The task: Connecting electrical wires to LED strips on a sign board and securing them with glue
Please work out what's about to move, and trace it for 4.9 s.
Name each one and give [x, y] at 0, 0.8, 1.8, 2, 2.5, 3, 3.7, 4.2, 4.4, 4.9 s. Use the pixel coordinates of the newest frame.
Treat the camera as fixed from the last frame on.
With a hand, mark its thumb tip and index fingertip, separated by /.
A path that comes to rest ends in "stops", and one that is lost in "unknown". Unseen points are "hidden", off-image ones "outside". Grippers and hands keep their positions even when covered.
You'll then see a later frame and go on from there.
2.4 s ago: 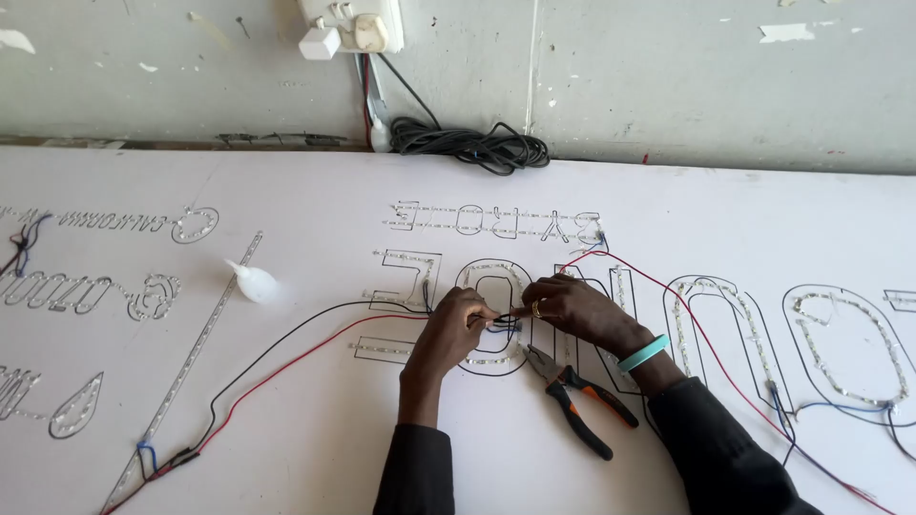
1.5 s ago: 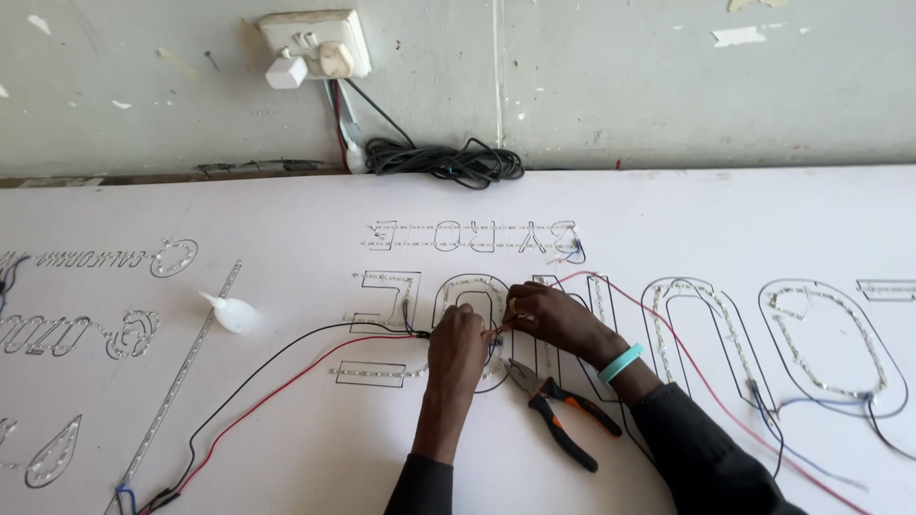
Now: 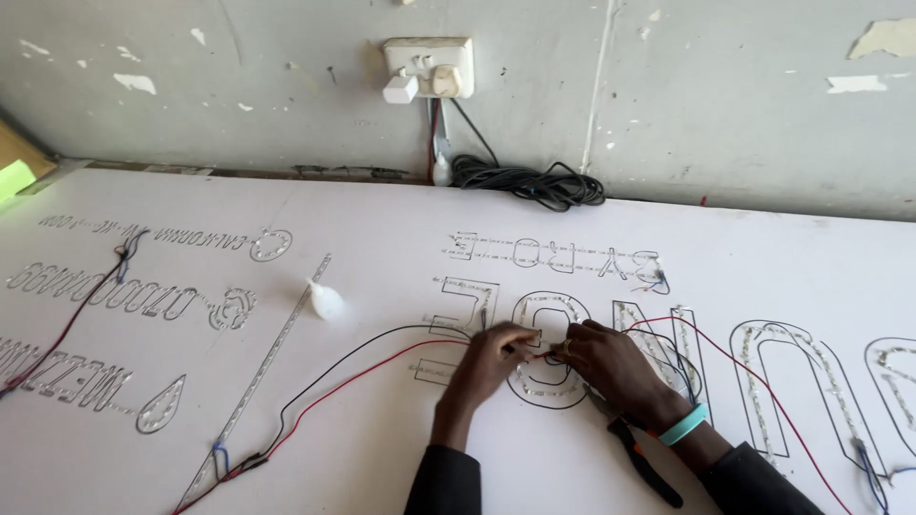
red and black wire pair: [422, 335] [446, 343] [397, 347] [394, 348] [393, 351] [378, 358] [361, 359] stops
left hand: [532, 355]/[540, 337] [419, 354]/[456, 343] [370, 365]/[374, 346] [362, 365]/[372, 350] [356, 368]/[378, 359] [350, 368]/[363, 350] [313, 397]/[324, 376] [312, 396]/[335, 381] stops
right hand: [560, 360]/[565, 359] [560, 380]/[571, 374] [426, 345]/[431, 349] [428, 341]/[440, 353] [418, 357]/[423, 356] [403, 349]/[407, 347] [391, 353]/[395, 349] [385, 355]/[389, 349] [389, 358]/[397, 362] [391, 374]/[378, 355]

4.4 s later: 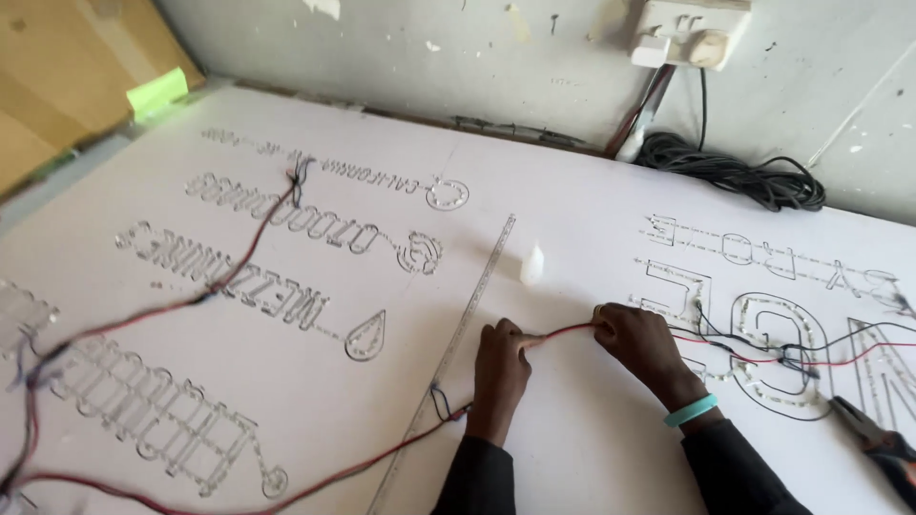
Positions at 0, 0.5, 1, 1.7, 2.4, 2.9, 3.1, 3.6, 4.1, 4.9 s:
small white glue squeeze bottle: [532, 266] [532, 266] [532, 266] [532, 266] [545, 258] [598, 350] [584, 360] [590, 359] stops
left hand: [519, 354]/[544, 343] [513, 359]/[535, 347] [487, 368]/[510, 348] [508, 357]/[521, 352] stops
right hand: [601, 330]/[610, 336] [603, 347]/[587, 325] [593, 325]/[582, 326] [594, 322]/[597, 317] [515, 265]/[537, 250] [574, 354]/[605, 334] [559, 364]/[574, 332] [579, 362]/[593, 350] stops

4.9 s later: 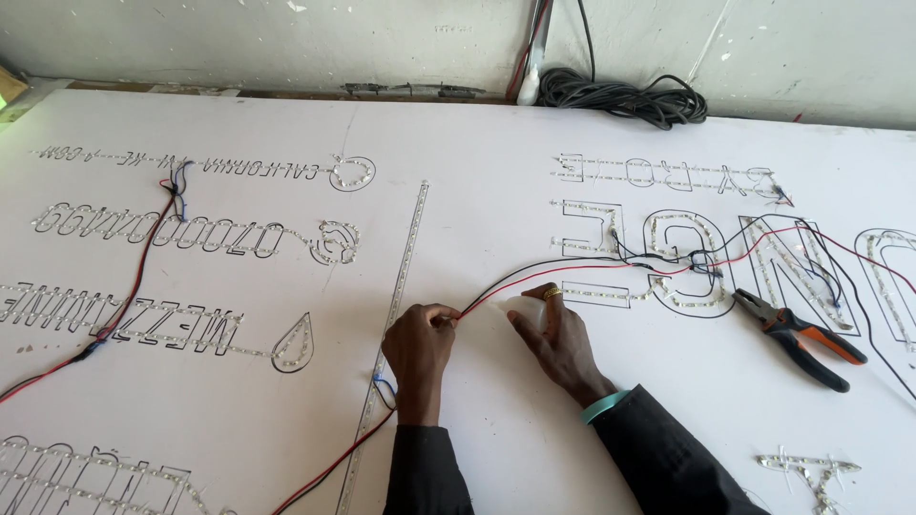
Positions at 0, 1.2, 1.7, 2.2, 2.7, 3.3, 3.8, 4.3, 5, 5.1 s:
red and black wire pair: [507, 280] [495, 283] [493, 289] [494, 288] [492, 289] [508, 281] [504, 285] [497, 286] [488, 291] [495, 285]
small white glue squeeze bottle: [524, 310] [504, 246] stops
cream spray bottle with long nozzle: outside outside outside outside outside outside outside outside [510, 275] [507, 255]
left hand: [447, 327]/[454, 321] [443, 325]/[454, 322] [442, 327]/[456, 324] [438, 330]/[453, 326] [452, 325]/[460, 326] [426, 348]/[417, 326] [431, 345]/[426, 322] [440, 334]/[441, 314] [448, 330]/[441, 309] [447, 329]/[442, 306]
right hand: [512, 315]/[529, 302] [505, 284]/[512, 277] [506, 283]/[515, 282] [505, 282]/[519, 287] [500, 280]/[520, 295] [817, 359]/[820, 333] outside unknown

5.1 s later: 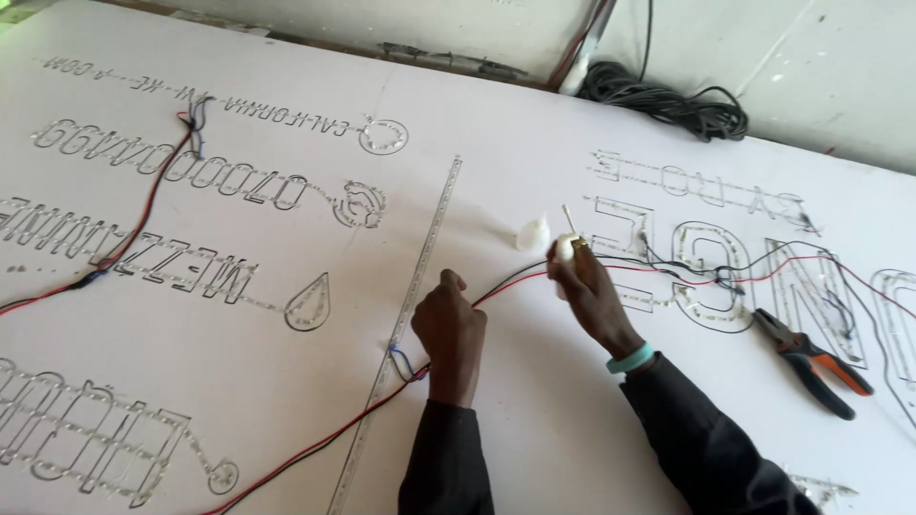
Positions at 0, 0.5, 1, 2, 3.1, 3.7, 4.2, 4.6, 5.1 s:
red and black wire pair: [518, 278] [510, 284] [511, 285] [513, 286] [566, 273] [540, 262] [620, 262] [628, 265] [614, 263]
cream spray bottle with long nozzle: [565, 249] [545, 256] [547, 251] [542, 251] outside outside stops
left hand: [462, 314]/[460, 290] [468, 314]/[467, 290] [469, 317]/[478, 292] [471, 314]/[460, 297] [500, 310]/[504, 306] [596, 260]/[602, 262] [603, 266]/[620, 268] [615, 264]/[628, 268] [622, 266]/[625, 267]
right hand: [545, 263]/[546, 270] [520, 271]/[522, 268] [517, 266]/[515, 262] [517, 267]/[513, 259] [887, 380]/[905, 373] [896, 384]/[909, 386] [650, 277]/[650, 273] [643, 274]/[644, 275] [642, 279]/[635, 277]

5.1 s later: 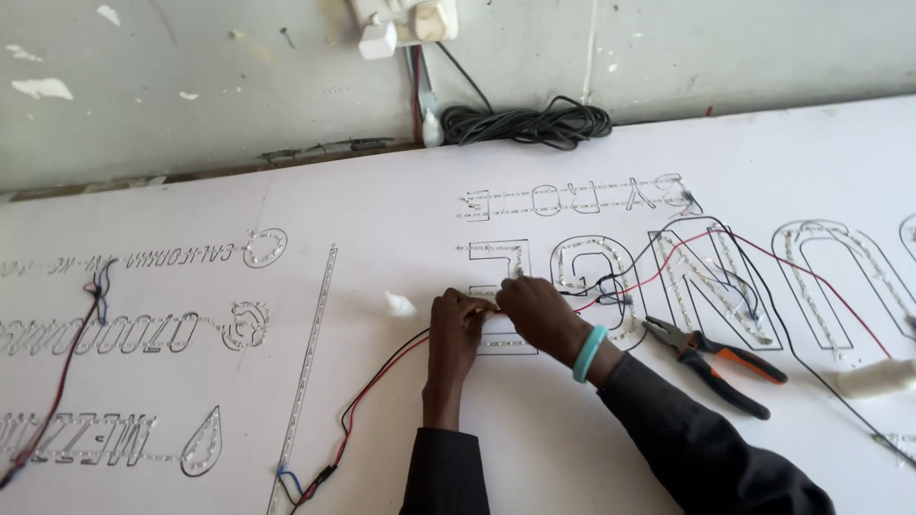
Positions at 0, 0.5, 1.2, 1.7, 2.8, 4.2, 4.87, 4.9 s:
red and black wire pair: [487, 309] [484, 315] [473, 315] [408, 347] [465, 317] stops
small white glue squeeze bottle: [401, 305] [401, 305] [401, 305] [399, 291] [509, 324] [515, 251] stops
cream spray bottle with long nozzle: [876, 379] [876, 379] [876, 379] [876, 379] [876, 379] [876, 379] [681, 298] [648, 301]
left hand: [491, 312]/[495, 311] [468, 317]/[484, 315] [454, 318]/[469, 320] [450, 317]/[462, 322] [455, 317]/[458, 319] [453, 325]/[456, 323] stops
right hand: [522, 314]/[515, 314] [527, 355]/[524, 342] [515, 346]/[515, 340] [378, 311]/[403, 284] [490, 333]/[515, 327] [598, 371]/[627, 363] [652, 340]/[669, 337] [622, 334]/[634, 333]

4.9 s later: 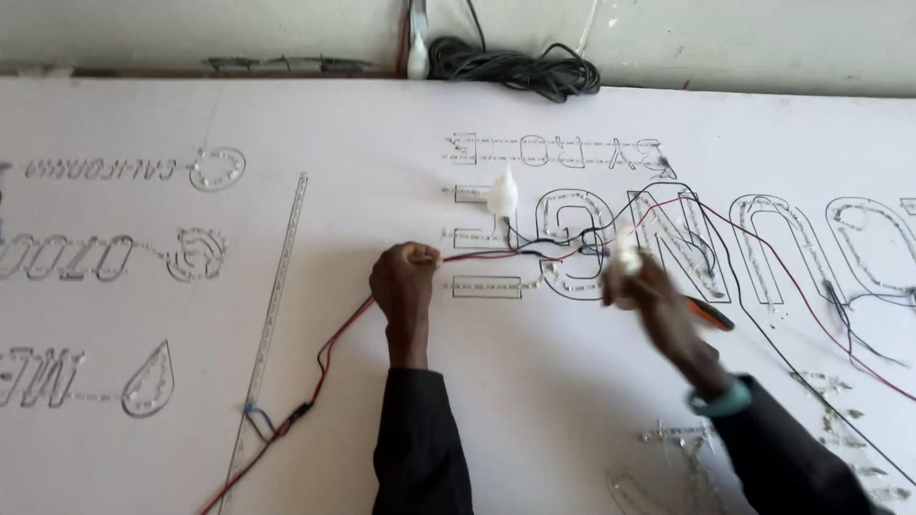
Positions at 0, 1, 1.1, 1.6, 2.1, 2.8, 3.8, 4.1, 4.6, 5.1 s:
red and black wire pair: [447, 259] [445, 261] [446, 260] [458, 260] [398, 277] [447, 258] [474, 263] [489, 254] [463, 257] [457, 261]
cream spray bottle with long nozzle: [627, 257] [511, 212] [491, 228] [507, 223] [501, 226] [491, 232] [855, 346] [844, 348] [856, 348] [856, 348]
left hand: [435, 267]/[437, 261] [436, 266]/[437, 261] [438, 265]/[437, 260] [442, 257]/[446, 250] [444, 243]/[441, 242] [441, 256]/[435, 249] [555, 265]/[562, 241] [593, 253]/[591, 227] [592, 254]/[591, 229] [594, 262]/[592, 255]
right hand: [605, 285]/[613, 286] [489, 221]/[500, 224] [471, 232]/[492, 231] [485, 243]/[511, 244] [383, 238]/[411, 231] [467, 249]/[498, 241] [817, 343]/[837, 351] [803, 349]/[831, 354] [862, 347]/[888, 349] [615, 255]/[614, 252]

